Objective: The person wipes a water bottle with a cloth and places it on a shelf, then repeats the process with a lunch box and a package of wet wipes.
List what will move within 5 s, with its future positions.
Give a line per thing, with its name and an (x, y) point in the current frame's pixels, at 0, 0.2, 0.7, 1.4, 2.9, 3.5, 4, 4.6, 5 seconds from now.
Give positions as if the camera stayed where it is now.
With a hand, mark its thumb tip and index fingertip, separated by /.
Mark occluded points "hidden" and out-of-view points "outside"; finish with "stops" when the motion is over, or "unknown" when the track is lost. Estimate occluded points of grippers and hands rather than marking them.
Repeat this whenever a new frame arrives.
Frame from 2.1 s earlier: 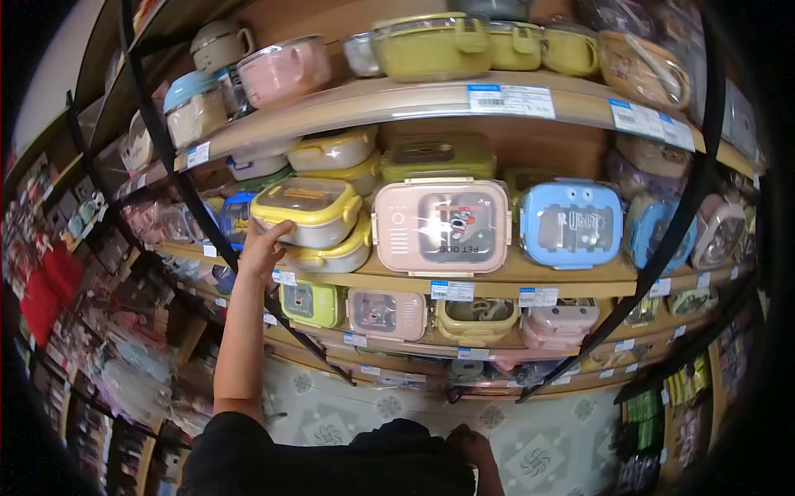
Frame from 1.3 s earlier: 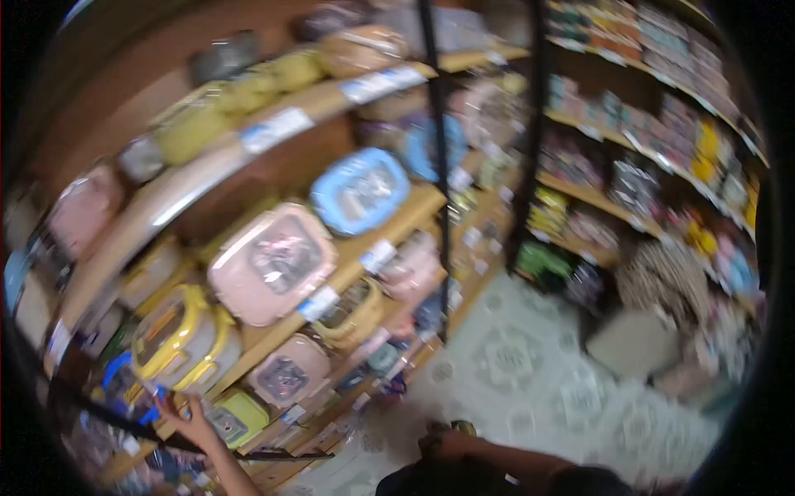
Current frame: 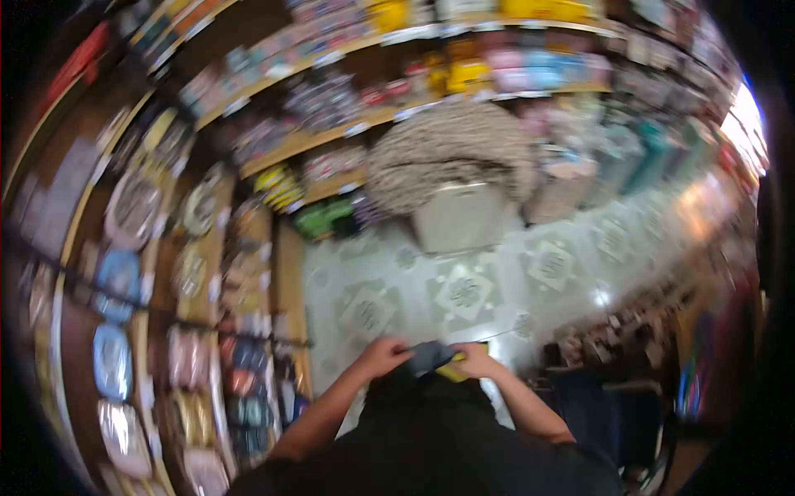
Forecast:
gray and yellow cloth: (434, 360) (469, 330) (548, 258) (656, 212) (724, 155) (731, 166) (732, 157) stops
left hand: (410, 355)/(406, 350) (432, 313)/(430, 308) (503, 222)/(503, 224) (650, 184)/(648, 185) (728, 152)/(728, 154) (744, 166)/(743, 168) (737, 149)/(736, 152) (735, 146)/(734, 148) (734, 137)/(734, 139)
right hand: (448, 365)/(447, 354) (481, 335)/(483, 329) (554, 266)/(554, 263) (655, 209)/(657, 211) (721, 157)/(719, 156) (730, 162)/(731, 169) (732, 156)/(731, 157) stops

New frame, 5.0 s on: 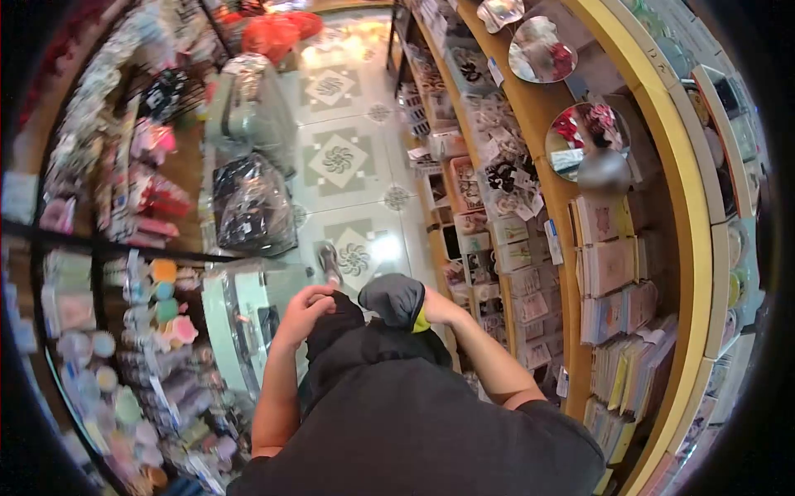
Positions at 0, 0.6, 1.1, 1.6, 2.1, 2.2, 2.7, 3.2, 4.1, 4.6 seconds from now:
gray and yellow cloth: (395, 301) (421, 257) (386, 255) (293, 315) (315, 366) (323, 371) (355, 353) (346, 312) (336, 406) (360, 437)
left hand: (329, 298)/(332, 291) (298, 91)/(303, 94) (372, 79)/(375, 84) (436, 218)/(442, 220) (414, 272)/(411, 267) (405, 249)/(399, 243) (394, 212)/(385, 208) (405, 175)/(406, 173) (416, 271)/(408, 264) (435, 376)/(431, 373)
right hand: (402, 308)/(394, 289) (423, 252)/(418, 256) (384, 256)/(382, 259) (302, 312)/(303, 315) (317, 367)/(320, 364) (325, 370)/(326, 364) (358, 362)/(354, 355) (356, 303)/(352, 297) (354, 398)/(356, 385) (362, 444)/(363, 435)

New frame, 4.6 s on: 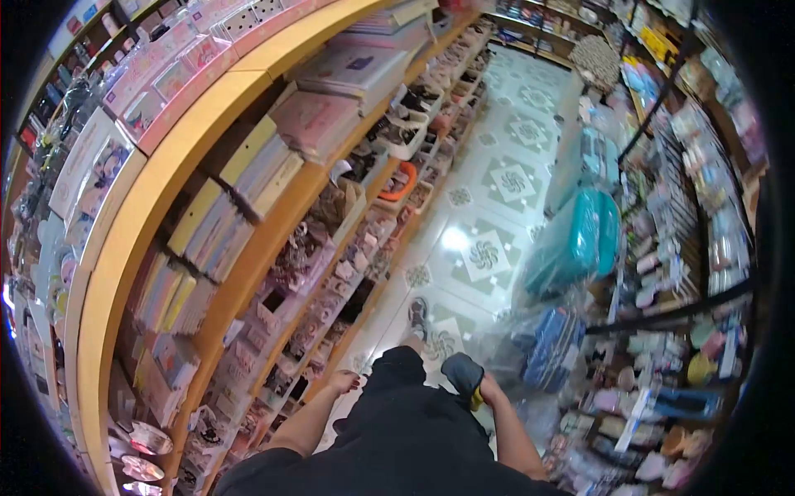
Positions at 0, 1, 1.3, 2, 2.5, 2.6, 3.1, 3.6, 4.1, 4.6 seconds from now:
gray and yellow cloth: (465, 377) (535, 155) (565, 108) (563, 62) (575, 61) (581, 63) (589, 69) (573, 63) (568, 65) (594, 47)
lilac pack of wet wipes: hidden (630, 70) (630, 70) (630, 70) (630, 70) (630, 70) (630, 69) (631, 73) (628, 70) (604, 47)
left hand: (358, 374)/(360, 376) (528, 106)/(529, 110) (567, 105)/(565, 108) (555, 51)/(557, 53) (581, 43)/(582, 45) (589, 45)/(589, 47) (627, 65)/(626, 70) (631, 70)/(628, 73) (628, 66)/(626, 71) (602, 43)/(606, 50)
right hand: (468, 371)/(464, 371) (541, 159)/(534, 156) (565, 114)/(558, 113) (563, 65)/(561, 68) (571, 58)/(570, 61) (578, 60)/(577, 63) (586, 66)/(585, 68) (572, 62)/(572, 64) (568, 63)/(569, 66) (601, 49)/(603, 56)

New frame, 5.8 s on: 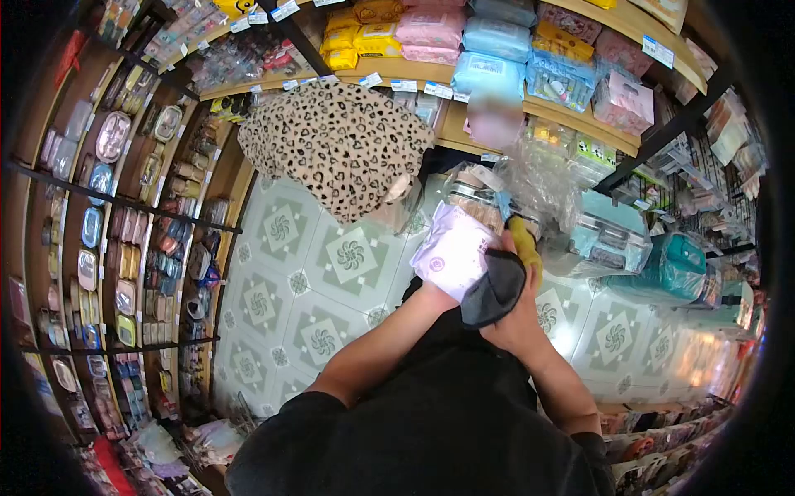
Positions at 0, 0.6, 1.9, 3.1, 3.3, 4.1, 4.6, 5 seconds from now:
gray and yellow cloth: (502, 277) (429, 228) (450, 143) (365, 88) (364, 114) (432, 134) (412, 86) (365, 83)
lilac pack of wet wipes: (456, 252) (389, 230) (406, 143) (349, 107) (345, 99) (420, 101) (386, 114) (366, 129)
left hand: (457, 236)/(481, 233) (396, 213)/(416, 208) (375, 130)/(400, 126) (327, 87)/(372, 77) (321, 83)/(366, 78) (347, 84)/(372, 80) (356, 98)/(383, 99) (337, 98)/(374, 91)
right hand: (478, 308)/(491, 259) (415, 283)/(405, 244) (438, 128)/(442, 122) (337, 137)/(344, 91) (344, 152)/(348, 108) (452, 99)/(438, 86) (394, 107)/(394, 98) (349, 118)/(357, 79)

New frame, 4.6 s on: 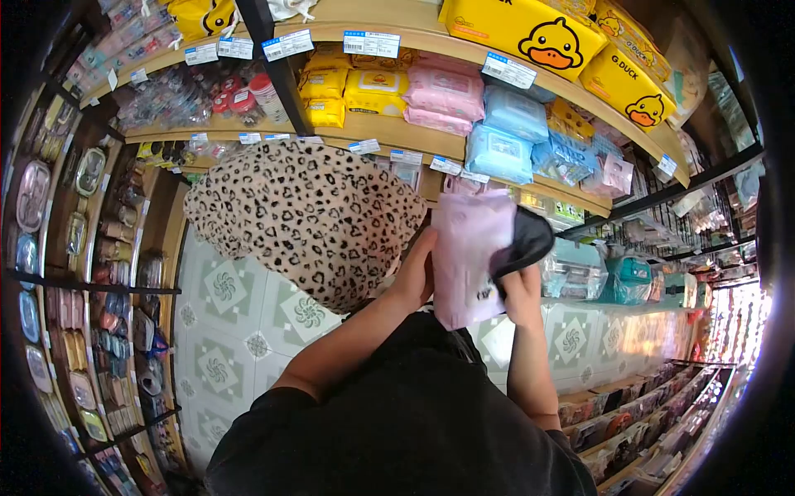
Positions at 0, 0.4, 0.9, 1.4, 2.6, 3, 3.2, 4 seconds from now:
gray and yellow cloth: (525, 244) (479, 238) (475, 239) (506, 276) (500, 284) (504, 286) (507, 293) (499, 294)
lilac pack of wet wipes: (472, 257) (441, 268) (445, 278) (466, 244) (462, 239) (465, 246) (467, 258) (460, 260)
left hand: (437, 234)/(456, 226) (400, 223)/(448, 218) (414, 233)/(453, 230) (422, 203)/(456, 206) (461, 238)/(459, 215) (463, 245)/(459, 221) (448, 232)/(450, 214) (440, 226)/(445, 219)
right hand: (502, 265)/(497, 250) (455, 280)/(468, 230) (452, 281)/(457, 235) (499, 284)/(494, 257) (474, 292)/(485, 271) (476, 295)/(488, 274) (477, 305)/(492, 279) (473, 308)/(484, 287)

